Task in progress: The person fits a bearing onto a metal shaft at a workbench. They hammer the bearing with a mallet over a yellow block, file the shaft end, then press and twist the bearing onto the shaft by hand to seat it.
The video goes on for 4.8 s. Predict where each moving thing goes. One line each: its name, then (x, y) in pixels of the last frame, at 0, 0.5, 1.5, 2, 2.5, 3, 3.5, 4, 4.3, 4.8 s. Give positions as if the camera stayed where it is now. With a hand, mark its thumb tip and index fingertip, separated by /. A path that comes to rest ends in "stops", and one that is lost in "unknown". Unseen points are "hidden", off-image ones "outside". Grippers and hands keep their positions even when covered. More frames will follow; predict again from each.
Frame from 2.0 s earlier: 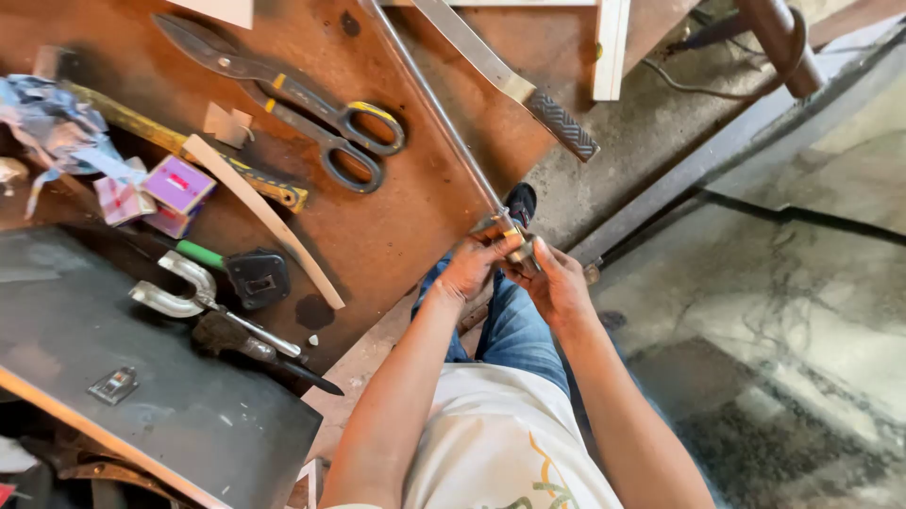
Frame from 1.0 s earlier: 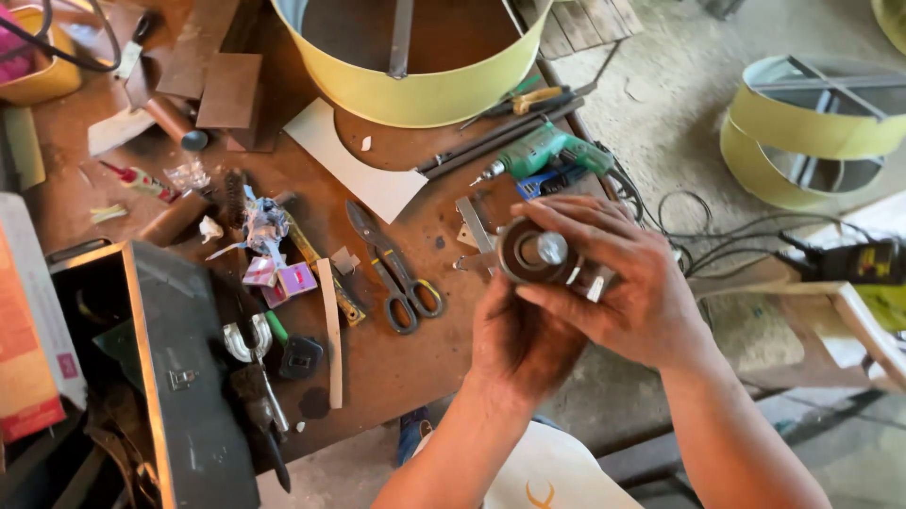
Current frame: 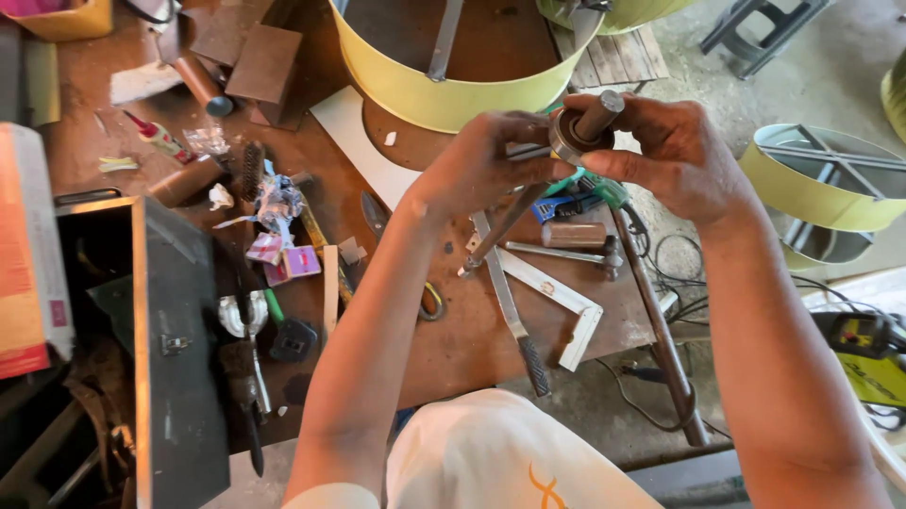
long steel shaft: (527, 201) (536, 184) (525, 165) (514, 167) (544, 123) (552, 157) (555, 179) (545, 175) (536, 183) (546, 192)
round ball bearing: (579, 136) (571, 112) (528, 168) (540, 128) (548, 124) (541, 159) (545, 181) (533, 176) (522, 178) (531, 180)
left hand: (567, 173)/(571, 152) (563, 148)/(560, 127) (521, 197)/(512, 176) (540, 160)/(517, 141) (538, 155)/(522, 133) (549, 185)/(532, 147) (542, 213)/(535, 176) (538, 210)/(533, 172) (538, 214)/(530, 174) (534, 225)/(529, 174)
right hand: (592, 161)/(573, 113) (566, 138)/(561, 101) (525, 193)/(515, 136) (545, 157)/(537, 121) (550, 148)/(548, 117) (534, 188)/(541, 122) (545, 225)/(524, 154) (528, 198)/(518, 145) (523, 200)/(507, 164) (527, 212)/(519, 148)

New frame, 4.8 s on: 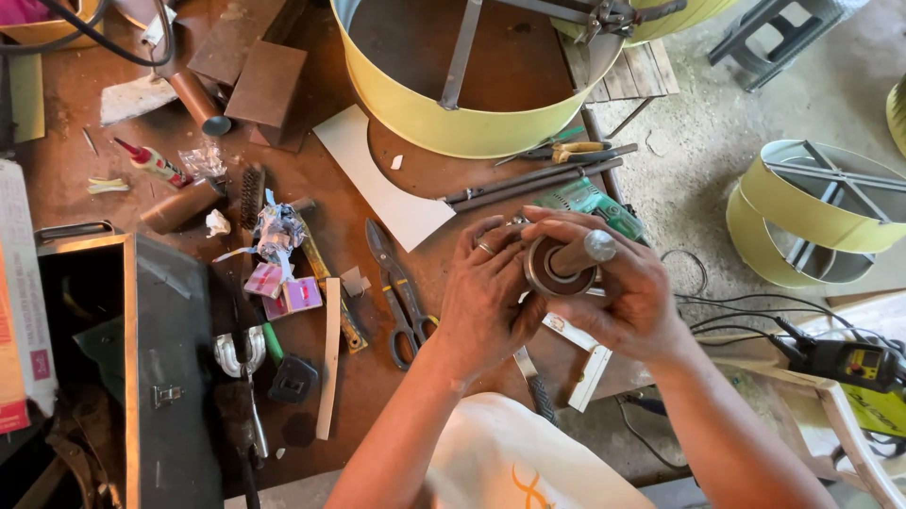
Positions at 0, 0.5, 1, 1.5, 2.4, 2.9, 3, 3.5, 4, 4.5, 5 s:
long steel shaft: (563, 260) (577, 281) (575, 247) (574, 240) (595, 244) (595, 227) (594, 229) (595, 237) (592, 253) (594, 264) (587, 249)
round ball bearing: (559, 266) (635, 275) (626, 217) (617, 218) (717, 186) (690, 170) (684, 174) (669, 187) (674, 188) (690, 211) (687, 201)
small yellow metal sleeve: hidden (562, 288) (591, 243) (589, 234) (630, 231) (643, 205) (644, 207) (654, 206) (651, 219) (648, 232) (654, 224)
left hand: (549, 292)/(547, 242) (585, 304)/(578, 255) (608, 258)/(598, 223) (604, 248)/(605, 213) (637, 256)/(641, 206) (645, 228)/(640, 192) (646, 229)/(641, 187) (656, 223)/(646, 198) (652, 224)/(646, 188) (650, 247)/(644, 212) (657, 250)/(648, 212)
right hand: (555, 303)/(545, 226) (648, 331)/(641, 211) (637, 280)/(633, 166) (630, 261)/(623, 190) (761, 219)/(747, 146) (734, 185)/(704, 139) (716, 191)/(692, 143) (681, 212)/(678, 162) (660, 224)/(677, 169) (671, 248)/(700, 204) (711, 234)/(703, 204)

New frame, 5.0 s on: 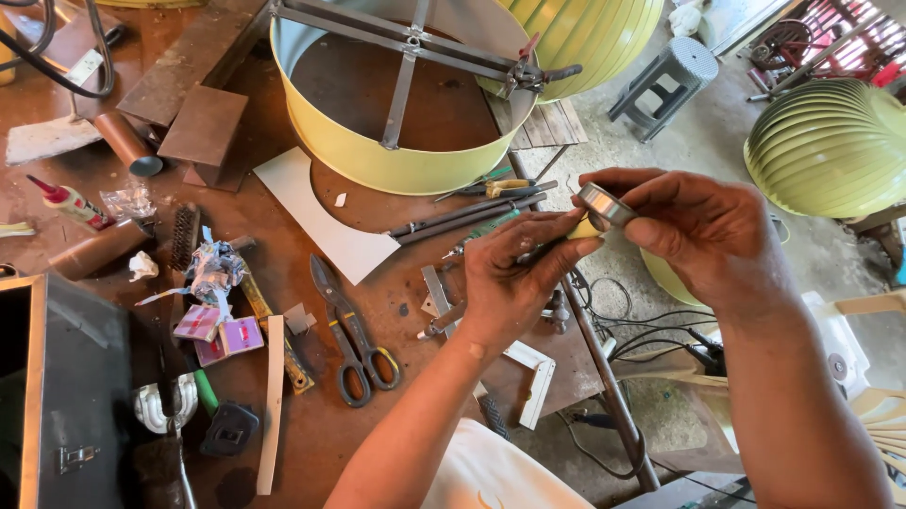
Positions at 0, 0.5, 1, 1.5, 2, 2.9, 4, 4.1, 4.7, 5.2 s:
long steel shaft: (531, 257) (534, 262) (506, 253) (589, 308) (574, 309) (581, 305) (270, 302) (273, 314) (315, 323) (315, 323)
round ball bearing: (606, 206) (614, 187) (585, 273) (746, 309) hidden hidden (503, 341) (476, 349) (440, 354) (430, 364)
small yellow metal sleeve: (583, 229) (588, 225) (536, 234) (681, 309) (633, 321) (645, 331) (480, 347) (453, 354) (413, 353) (357, 389)
left hand: (589, 251)/(577, 219) (593, 246)/(579, 218) (538, 248)/(527, 229) (678, 326)/(668, 303) (627, 340)/(618, 311) (632, 345)/(626, 317) (186, 273)/(172, 271) (169, 286)/(161, 283) (402, 366)/(400, 355) (346, 398)/(350, 375)
right hand: (629, 231)/(618, 207) (628, 229)/(622, 203) (615, 266)/(589, 253) (699, 334)/(706, 293) (639, 346)/(646, 314) (648, 357)/(654, 325) (485, 361)/(485, 340) (458, 366)/(456, 347) (420, 363)/(418, 345) (429, 345)/(437, 336)

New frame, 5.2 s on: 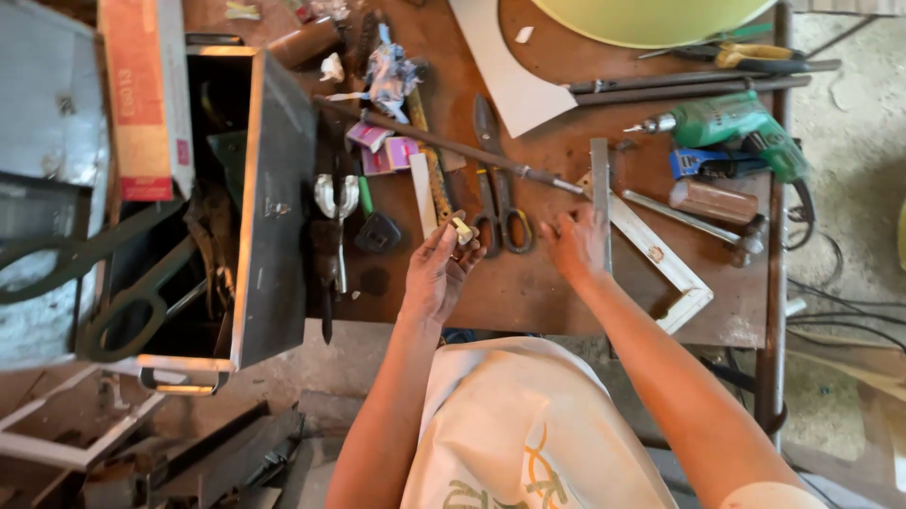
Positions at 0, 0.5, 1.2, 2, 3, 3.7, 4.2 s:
small yellow metal sleeve: (462, 230) (433, 223) (444, 167) (505, 109) (509, 124) stops
tin snips: (495, 181) (489, 182) (543, 256) (548, 258) (545, 247) stops
left hand: (450, 234)/(460, 217) (412, 227)/(425, 199) (425, 165)/(441, 140) (481, 105)/(507, 70) (492, 120)/(510, 90) stops
right hand: (543, 225)/(556, 220) (498, 240)/(520, 201) (570, 318)/(574, 314) (569, 346)/(544, 283) (541, 331)/(541, 285) (540, 328)/(538, 281) (550, 329)/(543, 285)

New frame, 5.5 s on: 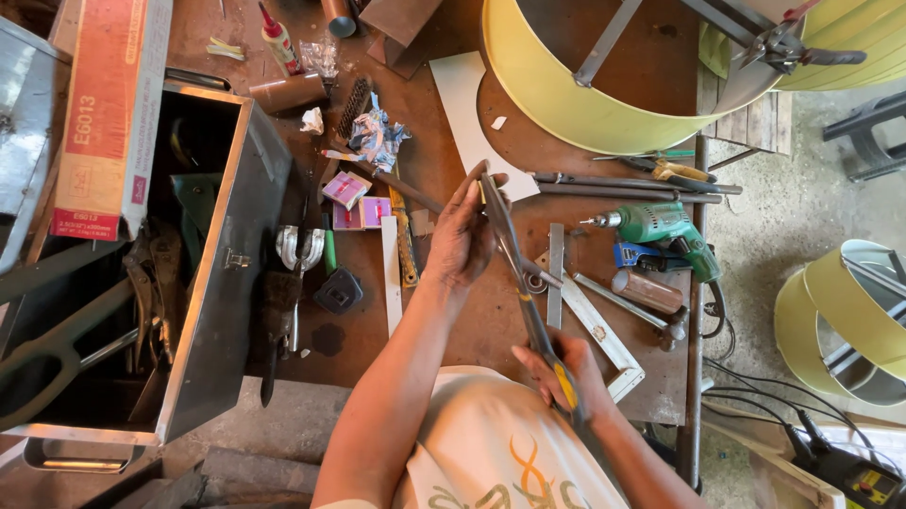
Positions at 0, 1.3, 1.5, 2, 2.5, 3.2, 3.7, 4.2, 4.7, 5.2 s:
small yellow metal sleeve: (481, 191) (518, 266) (527, 269) (520, 319) (519, 343) (461, 416) (455, 444) (451, 467) hidden hidden
tin snips: (529, 300) (495, 304) stops
left hand: (470, 186)/(486, 164) (507, 266)/(512, 252) (518, 275)/(521, 255) (520, 321)/(521, 312) (519, 346)/(518, 341) (464, 413)/(459, 409) unknown
right hand: (516, 353)/(524, 356) (528, 286)/(541, 260) (536, 287)/(541, 262) (529, 336)/(522, 325) (532, 356)/(516, 349) (559, 435)/(559, 443) (504, 376)/(503, 378) (500, 378)/(500, 378) (498, 398)/(498, 397) outside

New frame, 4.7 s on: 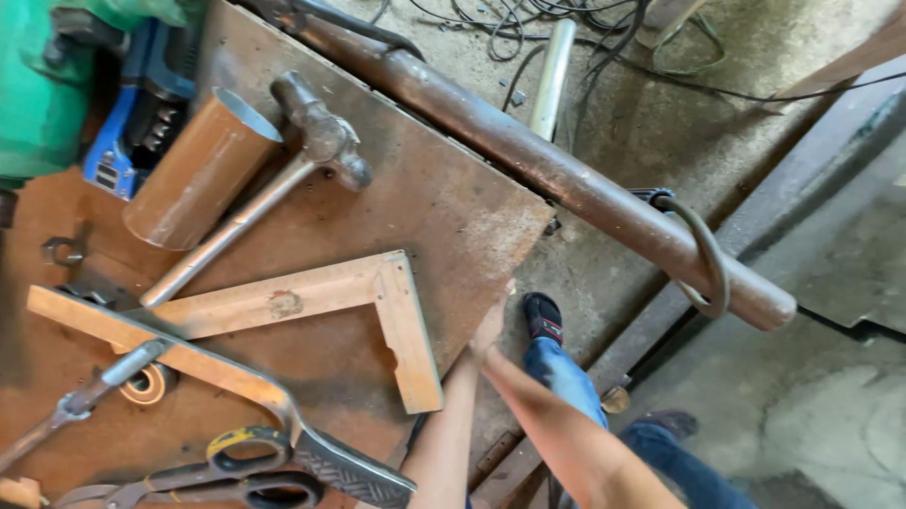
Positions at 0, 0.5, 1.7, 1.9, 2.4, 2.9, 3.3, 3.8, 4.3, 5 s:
small yellow metal sleeve: hidden hidden (431, 397) (468, 359) (473, 285) (447, 329) (431, 331) (480, 286) (476, 268) (463, 262)
thin metal rod: hidden (564, 435) (456, 349) (452, 306) (434, 303) (494, 273) (514, 282) (472, 302) (434, 289) (425, 276)
left hand: (515, 294)/(499, 281) (524, 378)/(517, 371) (425, 409)/(412, 380) (459, 374)/(453, 344) (471, 303)/(450, 274) (448, 346)/(430, 318) (440, 348)/(427, 321) (470, 303)/(451, 280) (483, 282)/(460, 258) (472, 278)/(467, 252)
right hand: (443, 351)/(450, 337) (588, 473)/(572, 471) (509, 330)/(506, 313) (519, 288)/(520, 270) (509, 284)/(501, 273) (573, 246)/(571, 228) (614, 253)/(610, 231) (545, 272)/(541, 255) (488, 267)/(492, 245) (470, 260)/(515, 251)

